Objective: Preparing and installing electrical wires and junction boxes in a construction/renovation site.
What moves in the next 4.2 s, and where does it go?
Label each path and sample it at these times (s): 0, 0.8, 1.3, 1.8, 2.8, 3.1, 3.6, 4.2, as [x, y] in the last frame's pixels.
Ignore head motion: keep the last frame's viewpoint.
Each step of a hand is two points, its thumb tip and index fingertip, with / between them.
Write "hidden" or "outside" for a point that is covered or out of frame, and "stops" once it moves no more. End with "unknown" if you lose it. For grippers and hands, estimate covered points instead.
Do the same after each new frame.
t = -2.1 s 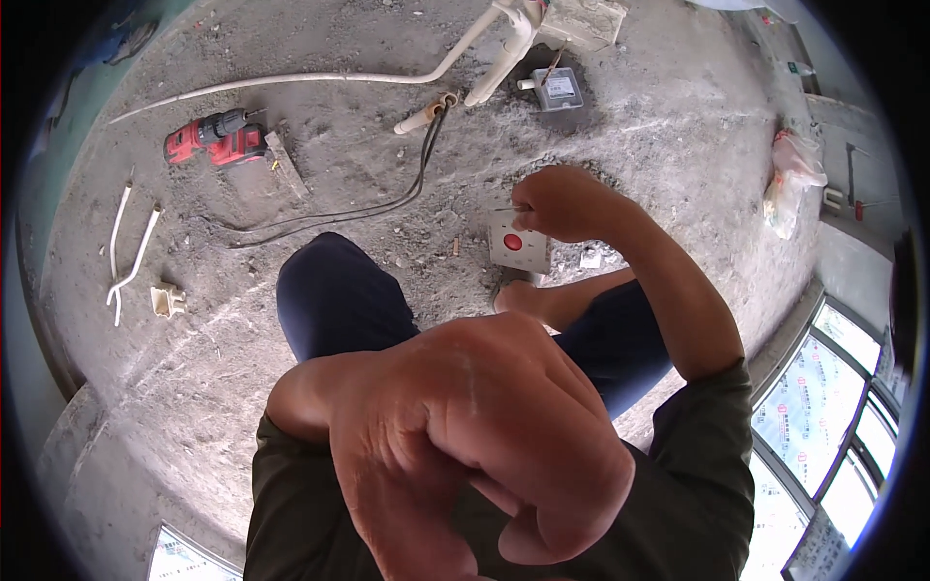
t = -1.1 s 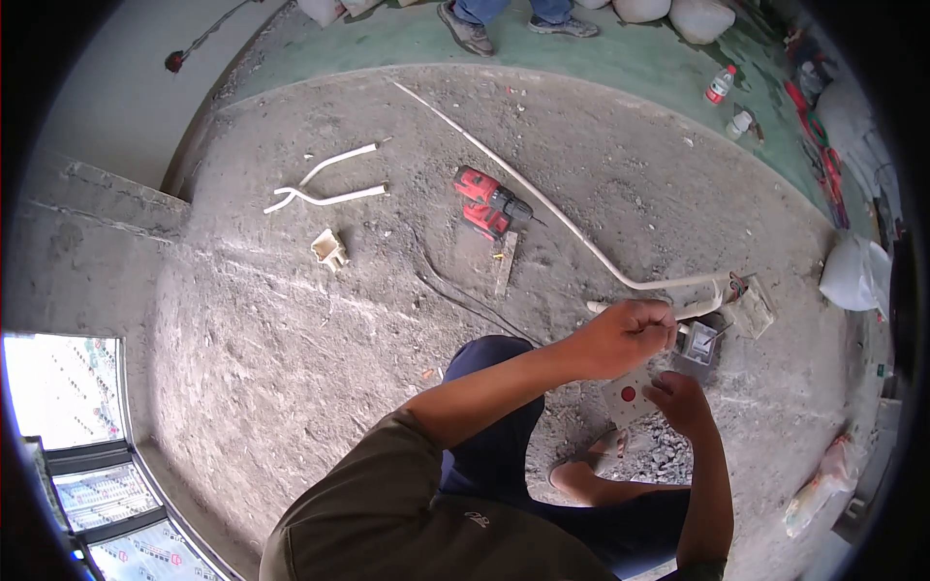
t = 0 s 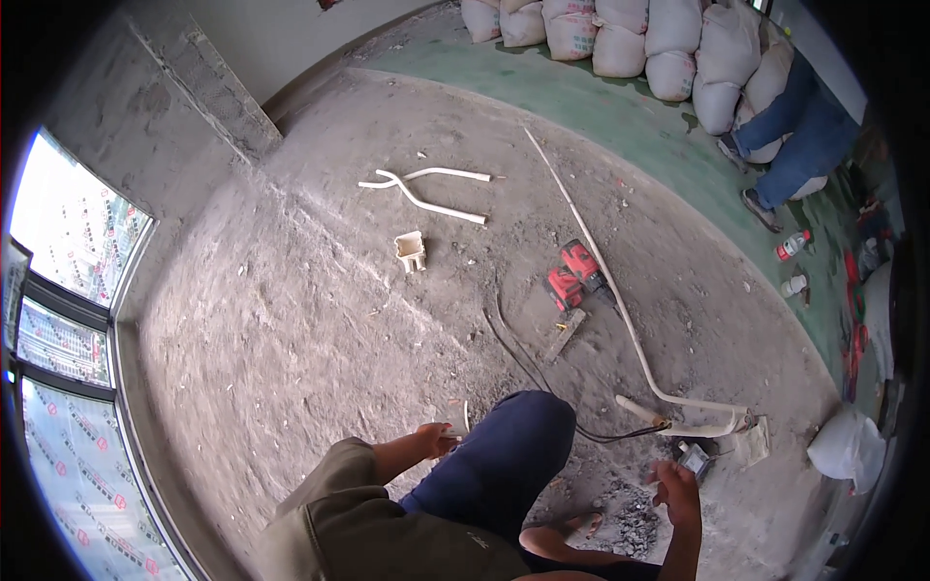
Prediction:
square cover plate with red dot: [452, 437] [347, 56] hidden hidden hidden hidden hidden hidden
thin metal rod: hidden hidden [671, 452] [715, 472] [662, 504] [672, 481] hidden hidden
left hand: [445, 421]/[450, 424] [354, 147]/[358, 150] [564, 338]/[569, 338] [611, 393]/[618, 387] [637, 419]/[639, 408] [626, 406]/[641, 400] [652, 419]/[660, 400] [652, 404]/[651, 401]
right hand: [665, 464]/[654, 469] [653, 470]/[645, 475] [661, 467]/[657, 466] [703, 483]/[699, 477] [664, 521]/[662, 519] [675, 499]/[671, 496] [654, 480]/[650, 477] [642, 492]/[641, 491]

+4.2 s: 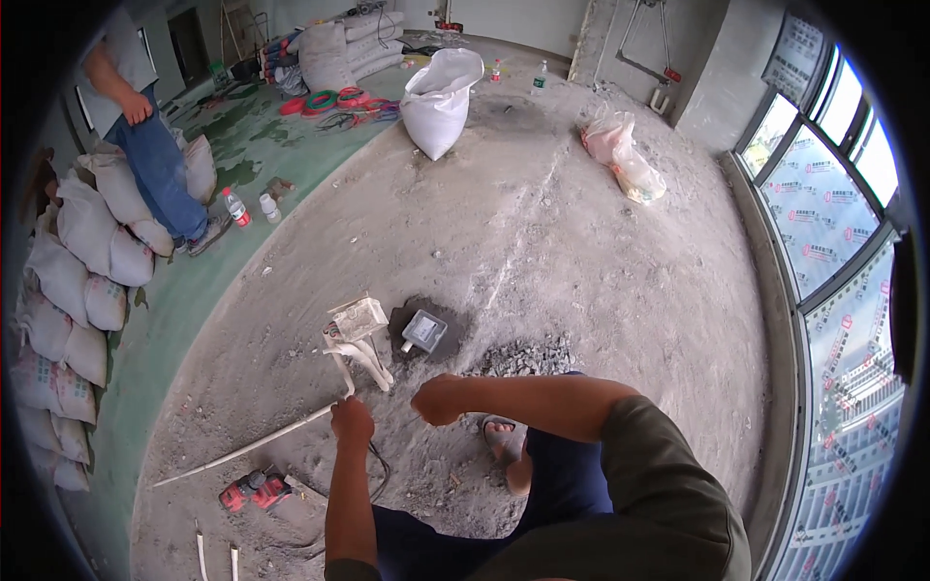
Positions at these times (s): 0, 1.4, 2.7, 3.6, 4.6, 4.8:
pair of black wires: [381, 487] [381, 487] [381, 487] [450, 481] [424, 459] [424, 459]
left hand: [358, 404]/[356, 404] [364, 428]/[354, 419] [357, 418]/[365, 420] [418, 447]/[419, 450] [360, 570]/[359, 568] [313, 498]/[327, 498]
right hand: [437, 416]/[439, 413] [425, 421]/[427, 418] [424, 425]/[433, 419] [421, 423]/[424, 423] [409, 416]/[413, 414] [392, 428]/[387, 427]

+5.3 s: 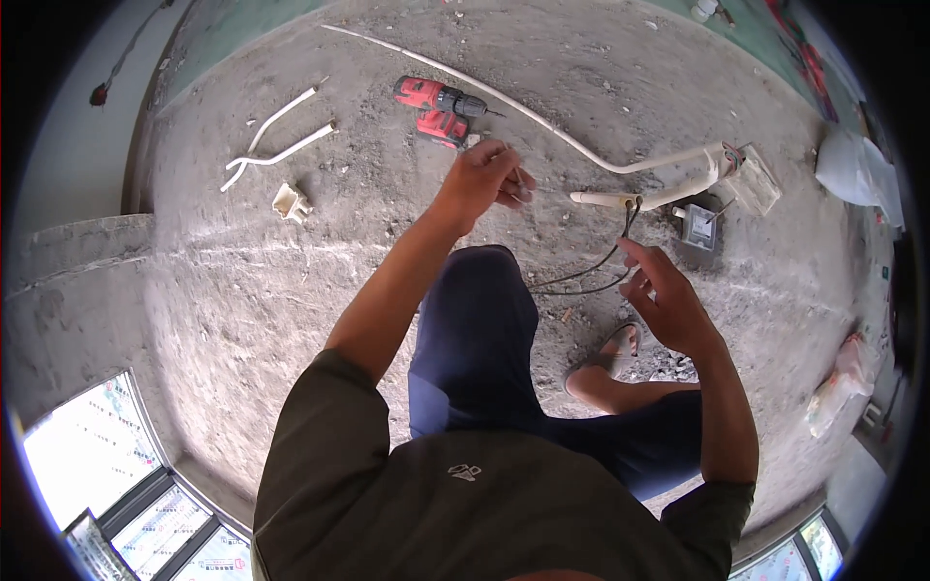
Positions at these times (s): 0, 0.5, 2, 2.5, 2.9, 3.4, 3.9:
pair of black wires: [586, 279] [586, 279] [586, 279] [590, 277] [587, 249] [590, 279] [590, 279]
thin metal rod: [519, 177] [414, 162] [418, 163] [418, 163] [418, 163] hidden hidden
left hand: [511, 161]/[515, 174] [422, 180]/[416, 175] [621, 199]/[624, 174] [607, 218]/[621, 192] [599, 239]/[607, 197] [613, 382]/[582, 367] unknown
right hand: [633, 290]/[630, 247] [653, 314]/[650, 288] [643, 285]/[648, 286] [630, 284]/[636, 282] [601, 286]/[593, 275] [621, 398]/[597, 353] unknown

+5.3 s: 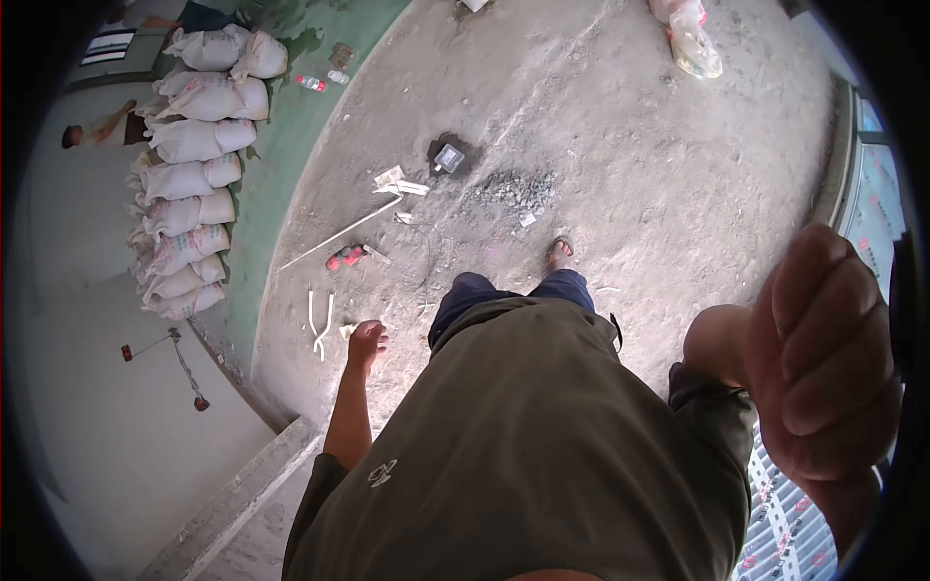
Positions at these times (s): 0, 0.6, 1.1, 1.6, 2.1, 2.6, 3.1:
left hand: [382, 326]/[384, 325] [413, 266]/[413, 271] [359, 84]/[364, 88] [393, 94]/[394, 101] [390, 84]/[397, 89] [318, 69]/[320, 71] [323, 52]/[326, 52]

